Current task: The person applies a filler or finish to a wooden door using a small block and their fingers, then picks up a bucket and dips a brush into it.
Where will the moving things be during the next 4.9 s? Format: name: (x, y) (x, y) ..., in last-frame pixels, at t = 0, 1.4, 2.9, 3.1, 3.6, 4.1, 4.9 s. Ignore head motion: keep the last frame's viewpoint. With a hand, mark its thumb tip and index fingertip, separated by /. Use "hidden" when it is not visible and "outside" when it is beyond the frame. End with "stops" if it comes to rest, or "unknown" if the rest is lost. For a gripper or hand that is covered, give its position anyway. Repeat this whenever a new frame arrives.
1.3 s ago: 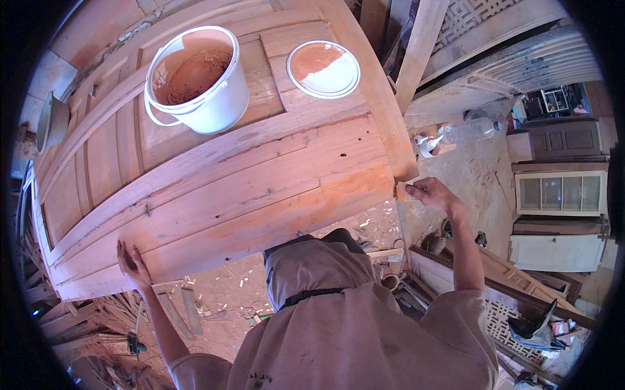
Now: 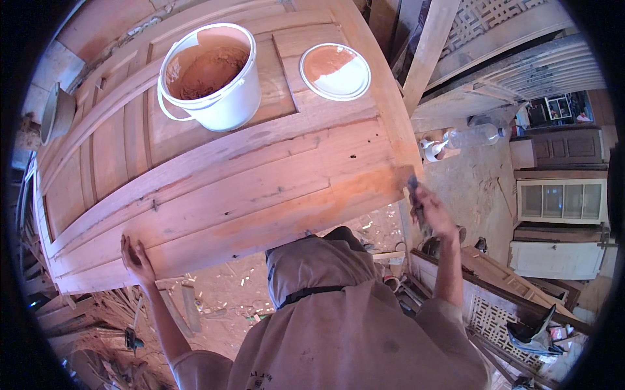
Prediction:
metal putty knife: (414, 191) (363, 165) (358, 165) (359, 169) (363, 159) (365, 166) (368, 161)
right hand: (417, 190)/(409, 199) (364, 184)/(366, 159) (361, 182)/(359, 156) (360, 190)/(359, 164) (372, 168)/(357, 154) (371, 180)/(365, 155) (378, 172)/(361, 157)

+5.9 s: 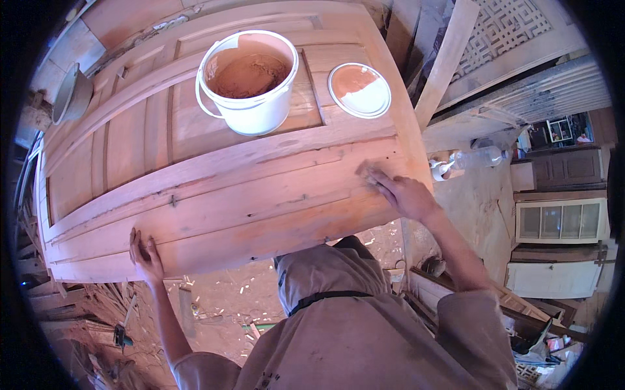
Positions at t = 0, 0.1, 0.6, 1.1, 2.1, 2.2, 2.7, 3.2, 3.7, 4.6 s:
metal putty knife: (375, 176) (372, 177) (383, 180) (371, 181) (393, 181) (396, 181) (376, 186) (392, 189) (372, 168) (251, 70)
right hand: (383, 192)/(374, 173) (381, 185)/(371, 171) (390, 194)/(385, 170) (369, 201)/(373, 175) (399, 190)/(388, 175) (399, 190)/(389, 173) (376, 200)/(377, 176) (395, 188)/(395, 202) (376, 173)/(376, 184) (265, 65)/(267, 70)

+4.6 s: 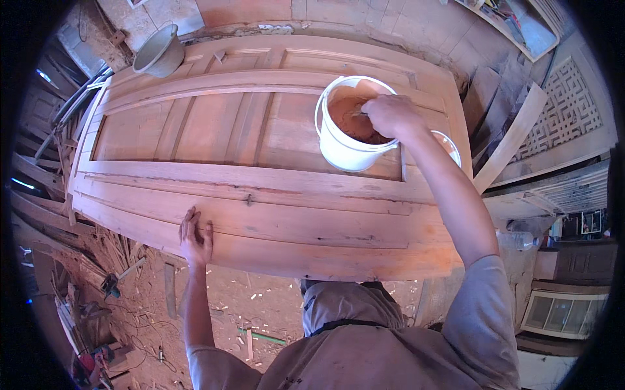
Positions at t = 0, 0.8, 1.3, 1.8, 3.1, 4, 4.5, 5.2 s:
metal putty knife: (361, 112) (366, 114) (372, 112) (384, 99) (427, 242) (441, 239) (431, 236) (445, 233)
right hand: (376, 114)/(374, 117) (384, 114)/(379, 115) (385, 110)/(382, 116) (392, 114)/(398, 106) (425, 255)/(433, 238) (443, 251)/(443, 235) (436, 251)/(435, 236) (447, 246)/(450, 229)

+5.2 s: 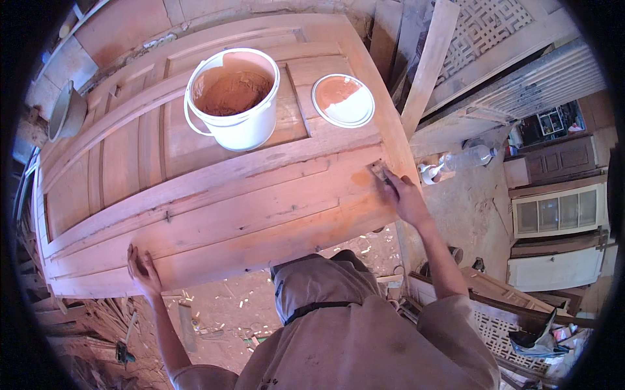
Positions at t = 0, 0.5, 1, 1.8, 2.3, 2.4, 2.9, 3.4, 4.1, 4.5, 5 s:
metal putty knife: (382, 175) (386, 188) (396, 173) (390, 167) (384, 178) (389, 187) (393, 173) (381, 175) (400, 168) (385, 174) (388, 166)
right hand: (389, 188)/(386, 169) (388, 196)/(385, 181) (397, 178)/(389, 165) (391, 176)/(384, 167) (385, 188)/(385, 174) (391, 191)/(389, 176) (398, 180)/(392, 169) (383, 182)/(383, 168) (402, 172)/(395, 162) (386, 183)/(383, 167) (392, 175)/(384, 163)

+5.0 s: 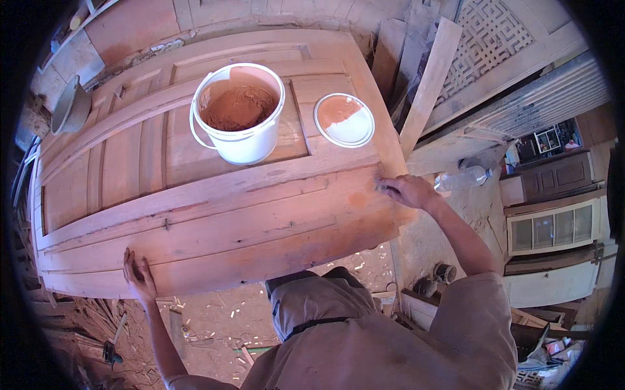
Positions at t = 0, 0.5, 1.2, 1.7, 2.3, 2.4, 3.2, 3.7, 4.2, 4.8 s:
metal putty knife: (385, 186) (381, 193) (393, 187) (375, 199) (393, 192) (397, 191) (386, 184) (399, 214) (347, 284) (336, 275)
right hand: (388, 195)/(381, 183) (382, 200)/(381, 186) (397, 193)/(391, 182) (378, 209)/(378, 194) (397, 199)/(390, 186) (398, 199)/(393, 184) (390, 192)/(384, 180) (404, 211)/(393, 219) (352, 281)/(344, 282) (330, 291)/(340, 272)

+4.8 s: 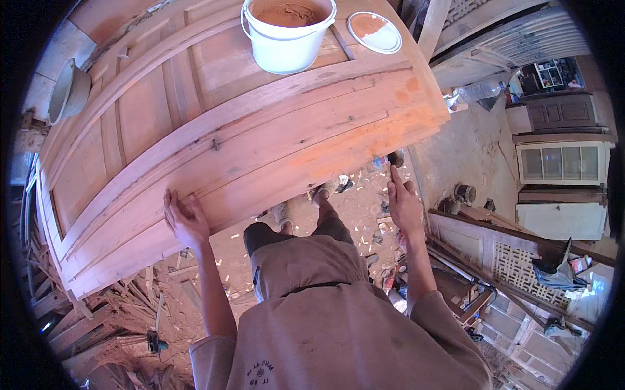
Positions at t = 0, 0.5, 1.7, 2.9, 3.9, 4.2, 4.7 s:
metal putty knife: (394, 169) (378, 167) (381, 167) (370, 169) (382, 168) (392, 169) (364, 172)
right hand: (391, 185)/(396, 166) (379, 180)/(385, 158) (380, 177)/(383, 159) (363, 178)/(377, 160) (391, 178)/(380, 160) (400, 183)/(397, 160) (361, 182)/(371, 164)

